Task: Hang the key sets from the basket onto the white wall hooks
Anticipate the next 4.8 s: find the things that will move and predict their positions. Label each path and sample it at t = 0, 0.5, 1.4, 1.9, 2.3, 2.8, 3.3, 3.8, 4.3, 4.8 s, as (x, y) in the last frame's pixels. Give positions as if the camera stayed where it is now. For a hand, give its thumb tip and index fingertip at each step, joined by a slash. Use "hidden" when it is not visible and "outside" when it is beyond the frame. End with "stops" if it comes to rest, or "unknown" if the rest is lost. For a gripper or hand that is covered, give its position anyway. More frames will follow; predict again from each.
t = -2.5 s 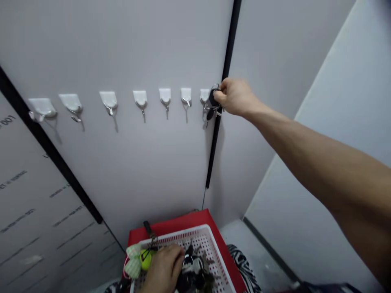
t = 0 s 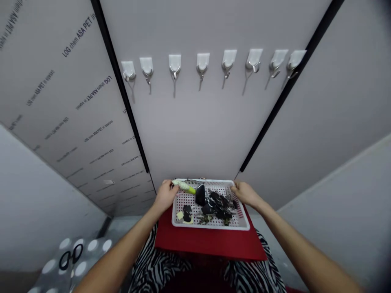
key set with neon yellow tag and pale green charm: (186, 187) (184, 193) (198, 206) (195, 200) (191, 203) (185, 231) (200, 215) (190, 218) (188, 206) (188, 209)
left hand: (177, 187)/(177, 189) (171, 205)/(174, 192) (201, 209)/(207, 191) (196, 192)/(197, 187) (192, 192)/(195, 191) (195, 194)/(198, 177) (201, 197)/(200, 186) (189, 195)/(195, 189) (187, 220)/(193, 214) (187, 217)/(193, 214)

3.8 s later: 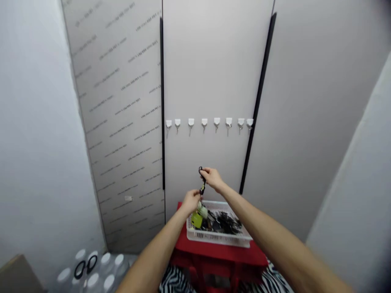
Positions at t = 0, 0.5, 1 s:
left hand: (199, 195)/(203, 193) (198, 219)/(202, 216) (198, 216)/(202, 216)
right hand: (201, 171)/(198, 173) (214, 220)/(208, 209) (215, 232)/(203, 222)

